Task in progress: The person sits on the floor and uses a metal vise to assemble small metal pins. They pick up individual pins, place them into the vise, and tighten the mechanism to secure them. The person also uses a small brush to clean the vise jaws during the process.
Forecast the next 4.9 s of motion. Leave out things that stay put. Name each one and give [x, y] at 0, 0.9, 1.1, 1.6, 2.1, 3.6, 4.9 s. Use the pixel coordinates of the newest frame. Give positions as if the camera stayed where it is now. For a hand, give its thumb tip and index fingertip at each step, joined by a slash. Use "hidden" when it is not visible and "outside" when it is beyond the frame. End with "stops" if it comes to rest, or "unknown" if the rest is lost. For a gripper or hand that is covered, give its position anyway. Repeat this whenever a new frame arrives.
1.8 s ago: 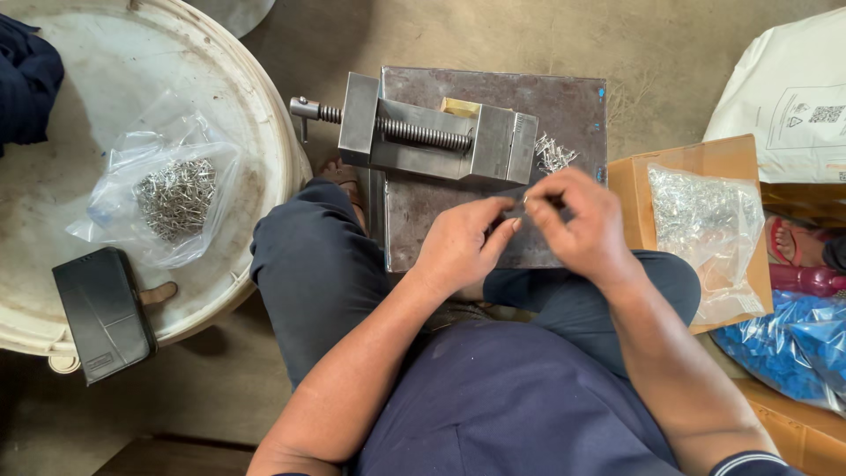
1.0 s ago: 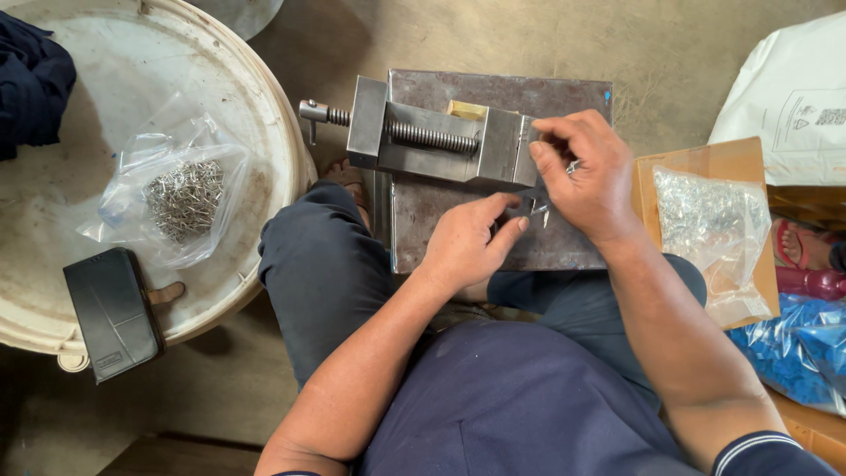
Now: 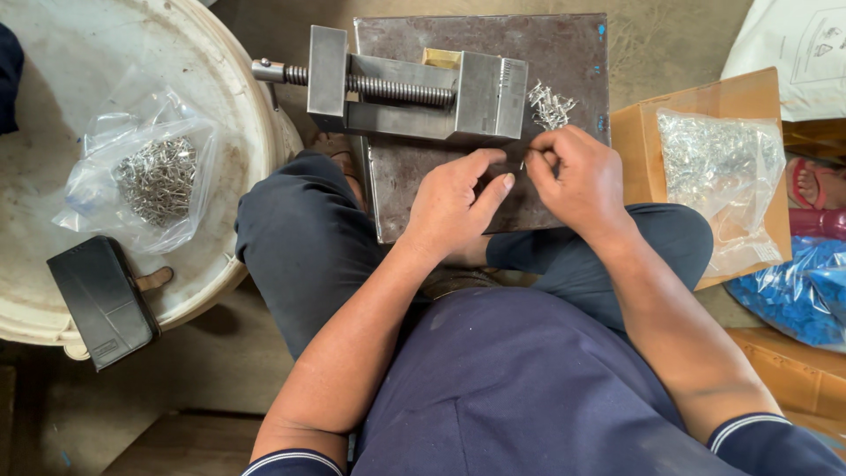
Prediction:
small metal pin: [525, 160] [519, 92] [510, 80] hidden hidden hidden hidden
small metal pin: hidden hidden hidden hidden [531, 160] [516, 127] hidden
right hand: [531, 152]/[538, 149] [532, 94]/[540, 90] [520, 79]/[527, 75] [538, 90]/[539, 77] [545, 163]/[547, 154] [529, 125]/[534, 119] [552, 160]/[554, 152]

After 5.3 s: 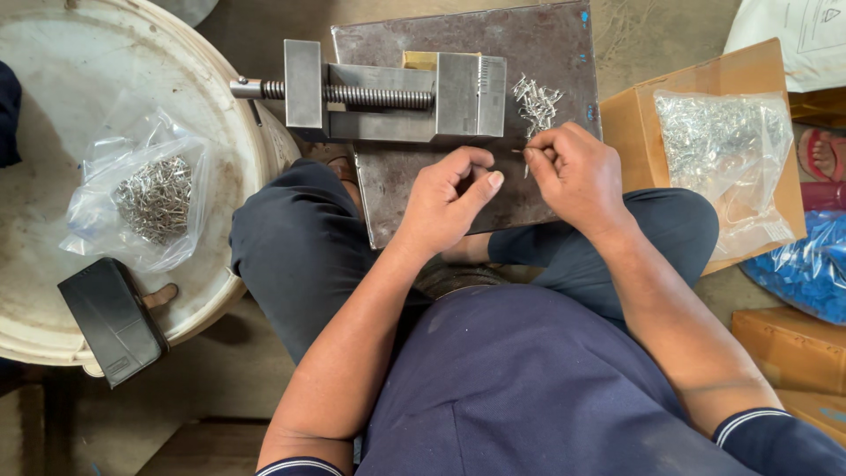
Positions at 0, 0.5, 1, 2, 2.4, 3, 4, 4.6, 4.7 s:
small metal pin: [520, 151] [508, 175] [506, 167] [485, 84] hidden hidden hidden hidden hidden
small metal pin: hidden hidden hidden hidden hidden [529, 170] [509, 168] [506, 159] [504, 160]
left hand: [498, 179]/[492, 168] [495, 164]/[492, 182] [496, 175]/[499, 181] [504, 177]/[498, 159] [493, 173]/[489, 156] [498, 179]/[492, 160] [504, 181]/[507, 179] [504, 175]/[507, 168] [507, 180]/[508, 170]
right hand: [527, 150]/[533, 147] [506, 174]/[521, 171] [514, 171]/[518, 165] [494, 88]/[493, 76] [541, 154]/[542, 143] [532, 166]/[537, 158] [523, 161]/[526, 157] [519, 152]/[522, 145] [518, 151]/[521, 143]

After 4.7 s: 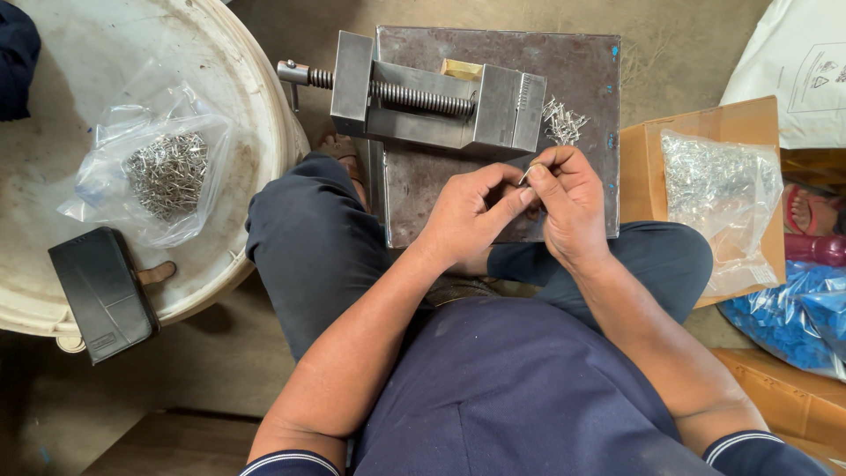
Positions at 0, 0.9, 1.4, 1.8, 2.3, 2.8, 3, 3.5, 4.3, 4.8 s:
small metal pin: [525, 176] [528, 177] [535, 130] [525, 113] [526, 114] [527, 112] [523, 110] hidden hidden hidden
small metal pin: hidden [520, 180] [522, 178] [525, 182] [525, 182] [526, 181] [524, 178] [539, 169] [533, 117] [519, 111]
left hand: [528, 195]/[528, 186] [518, 184]/[520, 186] [516, 180]/[516, 188] [518, 183]/[517, 192] [518, 184]/[518, 193] [519, 185]/[519, 193] [515, 180]/[518, 190] [514, 192]/[508, 183] [298, 14]/[271, 11] [312, 13]/[300, 26]
right hand: [538, 169]/[541, 162] [542, 178]/[540, 172] [551, 132]/[557, 130] [534, 111]/[542, 111] [536, 111]/[544, 111] [539, 112]/[542, 104] [557, 138]/[563, 125] [551, 168]/[551, 165] [545, 113]/[550, 113] [529, 110]/[534, 108]

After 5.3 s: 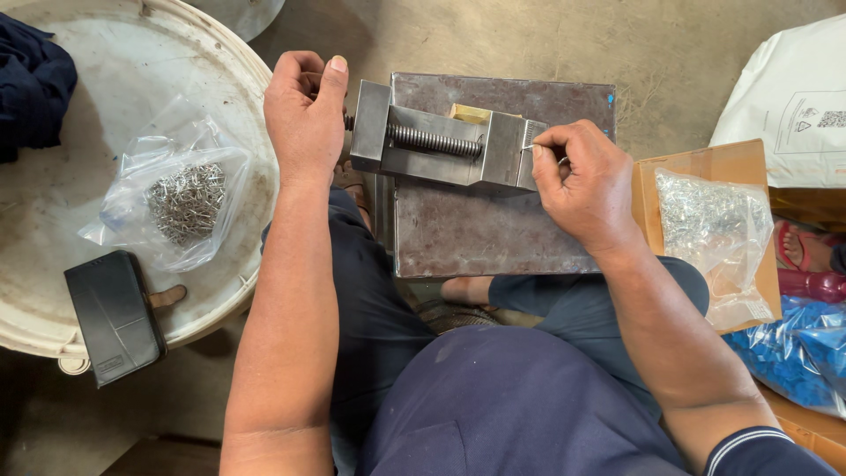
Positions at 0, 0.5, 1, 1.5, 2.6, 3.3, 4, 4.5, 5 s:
small metal pin: hidden hidden hidden [584, 209] [534, 239] [535, 159] [541, 163] [535, 172] hidden
left hand: [339, 59]/[329, 72] [341, 61]/[331, 75] [333, 70]/[327, 78] [310, 94]/[280, 80] [531, 246]/[527, 247] [532, 244]/[524, 236] [533, 241]/[525, 236] [534, 241]/[526, 234] [528, 236]/[517, 230]
right hand: [537, 147]/[541, 146] [532, 153]/[533, 148] [586, 205]/[587, 196] [586, 212]/[592, 211] [543, 242]/[540, 235] [545, 157]/[552, 156] [550, 161]/[555, 160] [545, 172]/[550, 166] [605, 172]/[608, 162]

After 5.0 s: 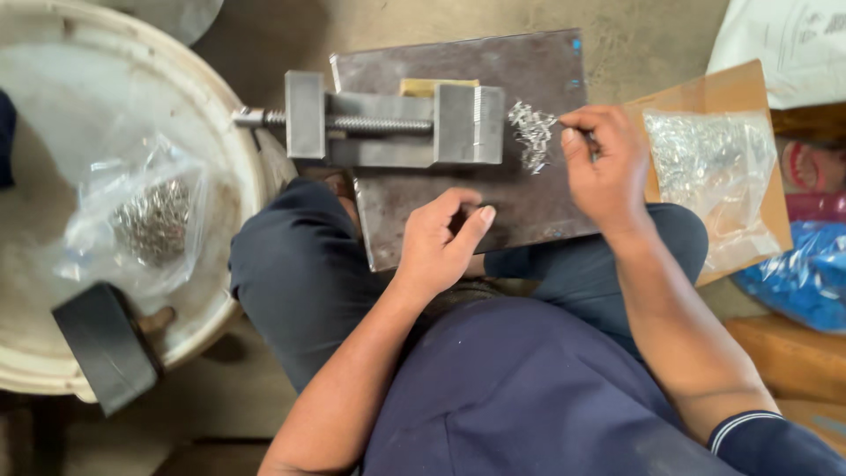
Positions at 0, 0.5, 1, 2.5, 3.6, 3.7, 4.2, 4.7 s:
small metal pin: hidden hidden [530, 189] [477, 142] hidden hidden hidden hidden
small metal pin: hidden hidden hidden hidden [520, 197] [515, 201] [512, 170] [485, 144]
left hand: [490, 210]/[480, 204] [509, 207]/[493, 197] [524, 199]/[511, 185] [503, 193]/[497, 189] [510, 211]/[509, 184] [511, 209]/[514, 200] [509, 203]/[507, 195] [517, 215]/[506, 199]
right hand: [565, 127]/[565, 116] [560, 169]/[567, 158] [539, 185]/[540, 179] [489, 139]/[487, 131] [536, 193]/[532, 197] [535, 192]/[531, 196] [526, 168]/[531, 162] [495, 140]/[501, 134]

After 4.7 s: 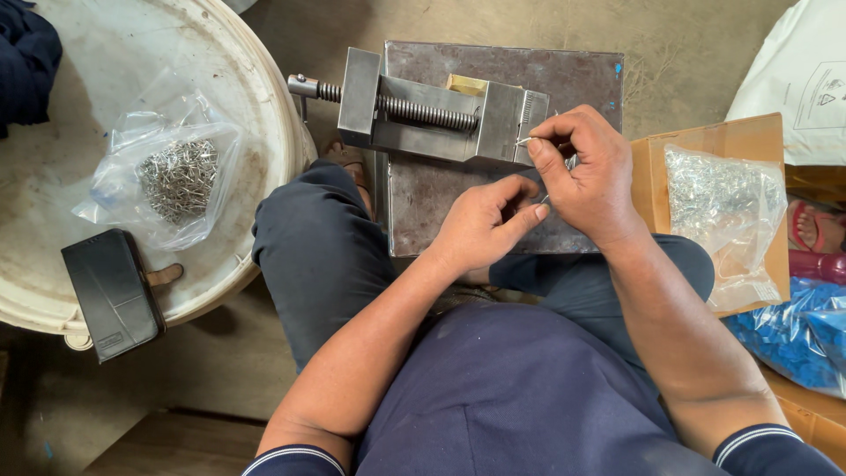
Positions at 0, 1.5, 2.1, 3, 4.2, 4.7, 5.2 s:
small metal pin: hidden [549, 196] [551, 200] [550, 172] hidden hidden hidden
right hand: [534, 139]/[541, 135] [551, 197]/[558, 191] [565, 196]/[560, 197] [563, 167]/[569, 165] [566, 148]/[569, 141] [554, 197]/[563, 192] [551, 205]/[560, 203]

